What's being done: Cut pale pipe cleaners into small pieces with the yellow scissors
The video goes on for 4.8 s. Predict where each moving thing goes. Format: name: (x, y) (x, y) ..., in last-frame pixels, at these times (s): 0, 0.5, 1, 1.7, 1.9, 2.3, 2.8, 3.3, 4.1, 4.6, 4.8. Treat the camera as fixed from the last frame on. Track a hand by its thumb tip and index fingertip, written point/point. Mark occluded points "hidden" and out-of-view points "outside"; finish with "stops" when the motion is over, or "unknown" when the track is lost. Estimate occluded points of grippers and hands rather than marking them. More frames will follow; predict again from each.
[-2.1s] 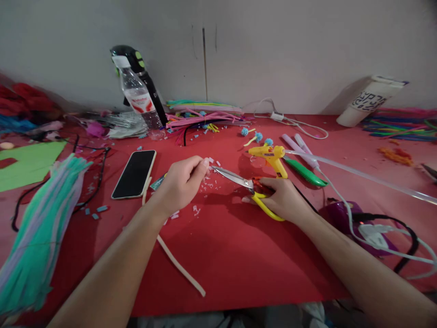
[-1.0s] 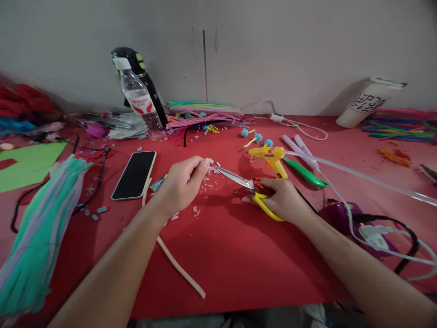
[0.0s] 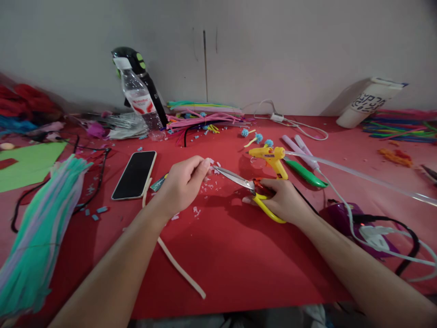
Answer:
left hand: (210, 163)/(206, 176) (210, 162)/(206, 176) (211, 161)/(207, 176) (210, 162)/(206, 177) (209, 161)/(199, 177) (208, 160)/(196, 178) (211, 161)/(200, 179) (209, 161)/(203, 178) (212, 162)/(207, 175) stops

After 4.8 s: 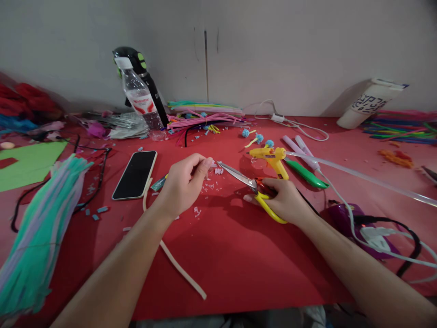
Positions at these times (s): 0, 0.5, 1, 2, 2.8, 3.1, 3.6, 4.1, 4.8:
short pale pink pipe cleaner piece: (211, 161) (211, 161) (212, 162) (212, 162) (212, 162) (212, 162) (184, 199) (182, 205) hidden
left hand: (212, 161)/(209, 173) (210, 162)/(208, 171) (209, 163)/(209, 170) (211, 163)/(209, 171) (212, 162)/(209, 172) (212, 163)/(209, 171) (189, 192)/(175, 202) (191, 176)/(179, 185) (215, 171)/(215, 168)

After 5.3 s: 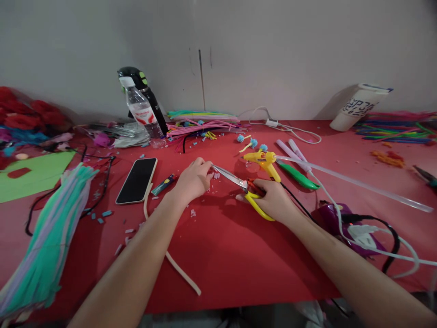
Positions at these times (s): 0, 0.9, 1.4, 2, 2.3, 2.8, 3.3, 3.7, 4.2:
short pale pink pipe cleaner piece: (212, 174) (194, 162) (204, 165) stops
left hand: (211, 174)/(213, 171) (199, 161)/(198, 156) (203, 165)/(203, 171) (207, 168)/(204, 178) stops

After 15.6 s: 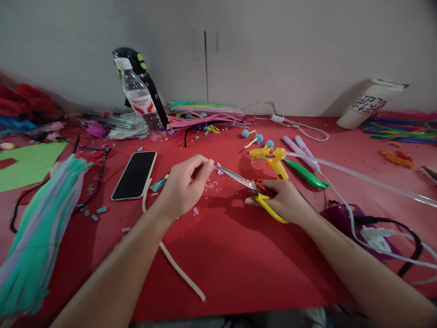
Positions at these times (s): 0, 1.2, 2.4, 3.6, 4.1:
short pale pink pipe cleaner piece: (212, 163) (210, 162) (209, 162) (210, 161) (186, 201)
left hand: (213, 165)/(208, 177) (211, 164)/(207, 179) (212, 161)/(204, 181) (211, 160)/(204, 182) (189, 194)/(174, 202)

